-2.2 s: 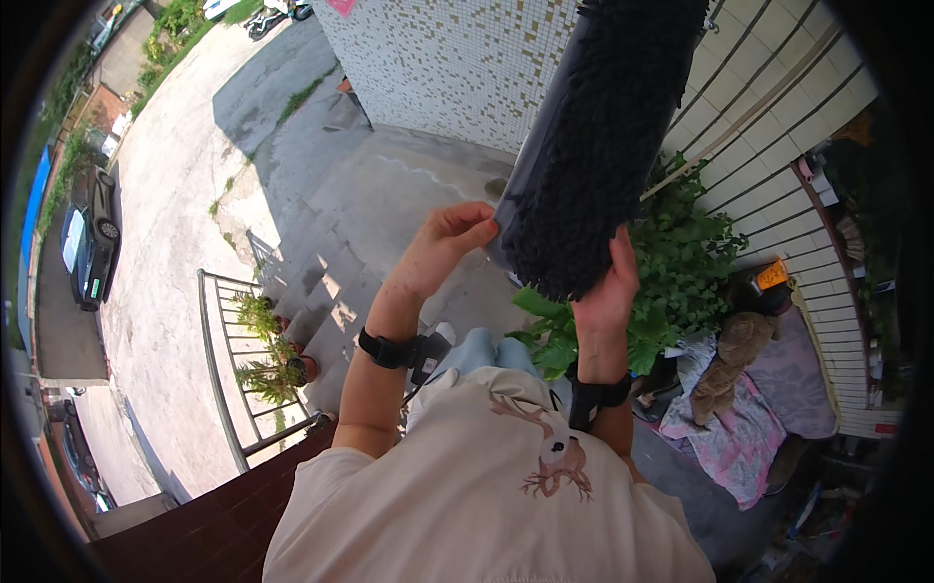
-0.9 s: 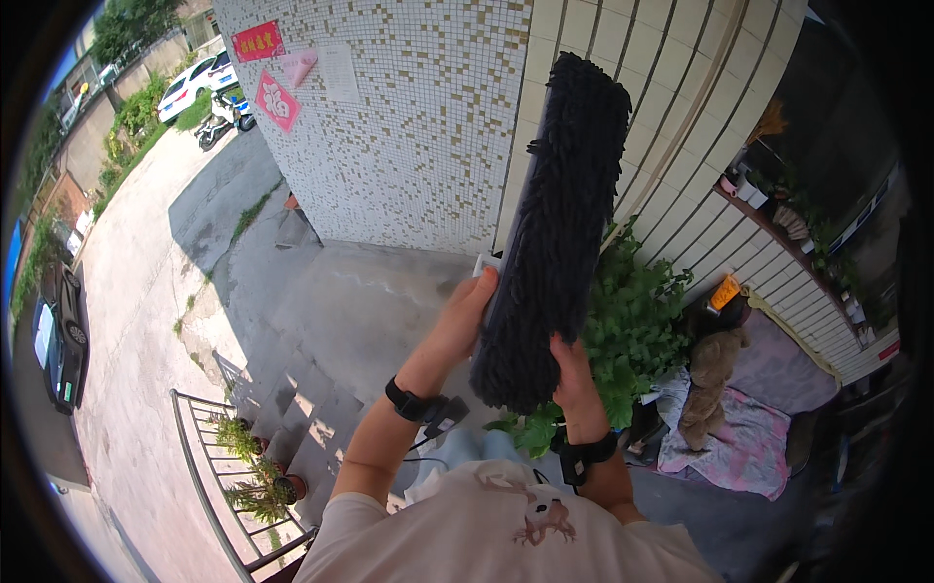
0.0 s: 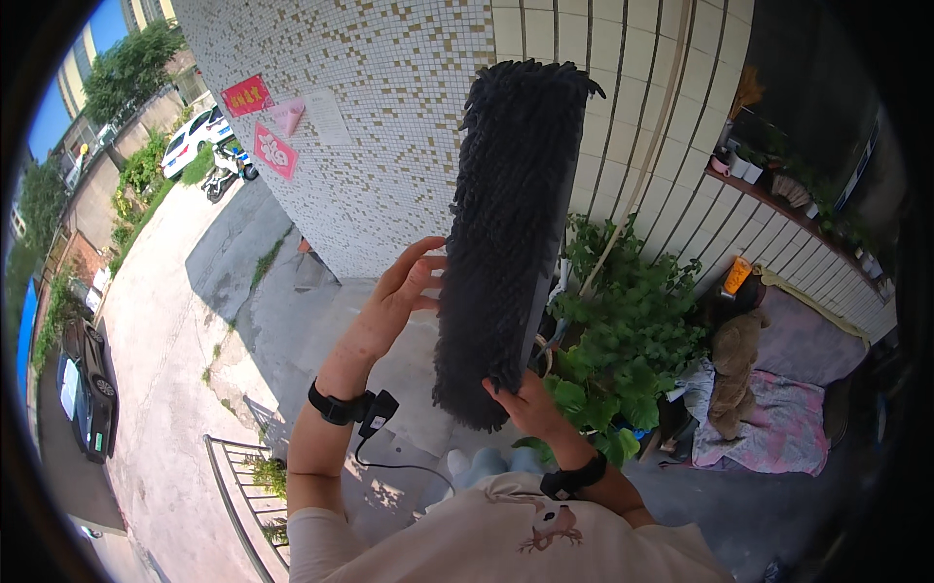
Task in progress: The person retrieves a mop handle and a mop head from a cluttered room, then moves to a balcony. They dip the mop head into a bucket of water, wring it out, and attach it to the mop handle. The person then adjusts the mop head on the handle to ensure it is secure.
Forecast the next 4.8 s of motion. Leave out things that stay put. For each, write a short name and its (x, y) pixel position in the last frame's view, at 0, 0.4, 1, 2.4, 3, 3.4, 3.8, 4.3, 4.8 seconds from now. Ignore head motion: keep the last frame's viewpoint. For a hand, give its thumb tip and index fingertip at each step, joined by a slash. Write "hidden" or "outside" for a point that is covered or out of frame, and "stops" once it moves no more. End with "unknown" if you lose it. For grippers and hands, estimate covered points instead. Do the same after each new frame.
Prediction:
flat mop with dark gray pad: (508, 245) (402, 288) (345, 324) (376, 254) (462, 235) (470, 248) (467, 245) (466, 225) (532, 200)
left hand: (439, 270)/(446, 252) (383, 305)/(402, 294) (363, 359)/(368, 336) (344, 311)/(335, 319) (438, 307)/(423, 314) (462, 317)/(446, 326) (478, 304)/(465, 278) (430, 224)/(419, 171) (512, 243)/(516, 181)
right hand: (488, 388)/(480, 375) (460, 417)/(452, 384) (332, 326)/(339, 262) (355, 284)/(421, 202) (454, 256)/(497, 197) (453, 272)/(508, 198) (479, 261)/(495, 202) (459, 243)/(460, 223) (531, 227)/(529, 238)

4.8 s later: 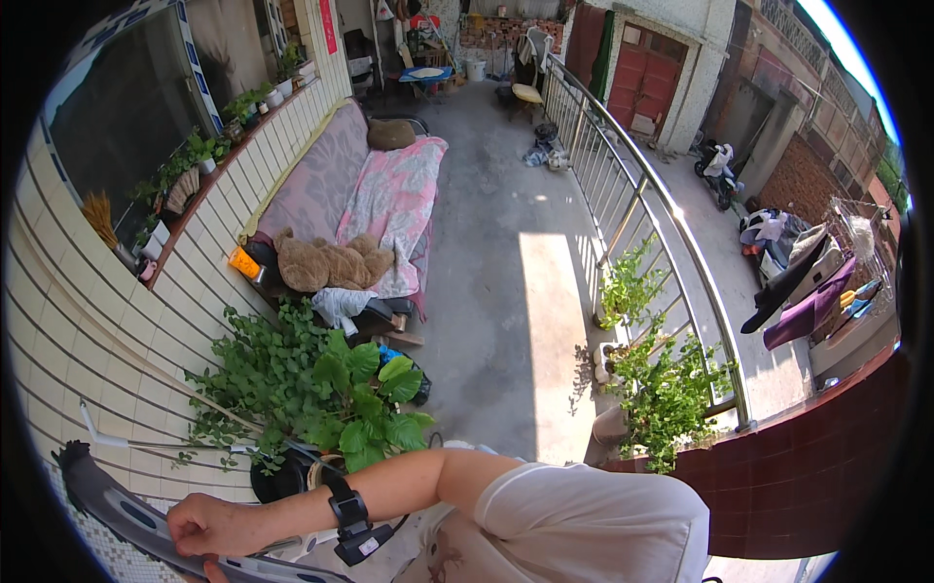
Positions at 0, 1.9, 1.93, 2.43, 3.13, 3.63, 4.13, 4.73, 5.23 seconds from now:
flat mop with dark gray pad: (168, 539) (189, 561) (189, 564) (194, 535) (229, 488) (397, 308) (533, 239) (571, 195) (607, 160)
left hand: (206, 563)/(161, 540) (166, 575)/(161, 547) (171, 577)/(167, 549) (187, 559)/(186, 540) (177, 531)/(181, 498) (317, 273)/(338, 254) (484, 195)/(493, 192) (549, 156)/(557, 176) (519, 224)/(520, 220)
right hand: (187, 548)/(197, 547) (237, 560)/(219, 551) (235, 563)/(218, 554) (248, 563)/(221, 542) (276, 514)/(250, 494) (409, 320)/(382, 281) (530, 237)/(519, 216) (544, 223)/(538, 210) (612, 184)/(586, 186)

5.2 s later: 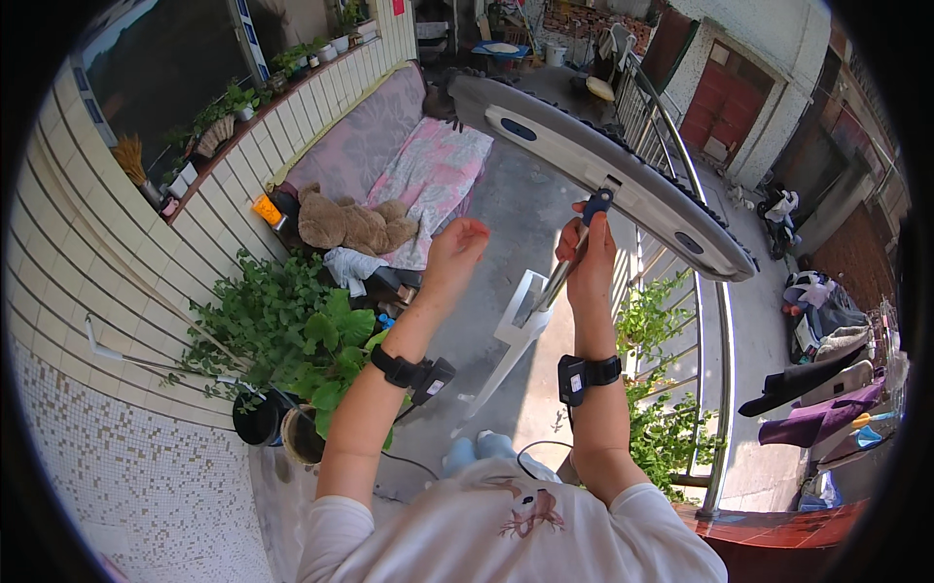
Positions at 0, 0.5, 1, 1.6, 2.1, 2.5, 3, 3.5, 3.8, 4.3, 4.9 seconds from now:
flat mop with dark gray pad: (606, 182) (610, 214) (588, 224) (552, 235) (569, 235) (556, 238) (585, 220) (670, 212) (715, 189) (718, 144) (704, 96)
left hand: (483, 236)/(487, 232) (459, 131)/(433, 99) (470, 132)/(456, 110) (443, 89)/(441, 101) (435, 159)/(420, 183) (442, 191)/(448, 170) (580, 205)/(586, 191) (548, 238)/(544, 240) (541, 230)/(526, 239) (494, 200)/(488, 206) (538, 134)/(536, 137)
right hand: (603, 213)/(574, 208) (617, 248)/(582, 250) (602, 261)/(562, 273) (539, 263)/(505, 286) (562, 259)/(528, 283) (545, 256)/(523, 276) (525, 244)/(510, 262) (666, 223)/(644, 226) (715, 199)/(698, 199) (712, 145)/(703, 150) (705, 95)/(698, 99)

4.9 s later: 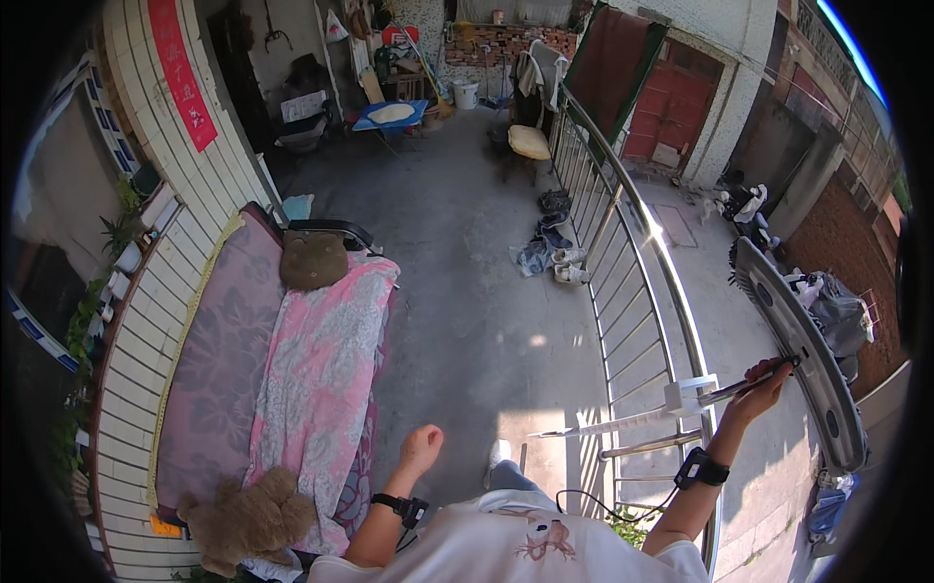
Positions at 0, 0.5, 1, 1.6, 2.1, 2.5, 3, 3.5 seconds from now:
flat mop with dark gray pad: (788, 361) (732, 203) (717, 185) (721, 221) (710, 210) (693, 233) (684, 222) (666, 195)
left hand: (439, 435)/(439, 434) (454, 316)/(453, 319) (475, 230)/(474, 234) (535, 238)/(533, 242) (558, 247)/(555, 254) (549, 259)/(545, 265) (535, 257)/(532, 264) (478, 263)/(476, 269)
right hand: (791, 363)/(772, 362) (734, 202)/(719, 207) (716, 183)/(704, 190) (721, 221)/(710, 225) (704, 205)/(698, 211) (679, 231)/(677, 235) (668, 231)/(677, 234) (611, 207)/(610, 205)

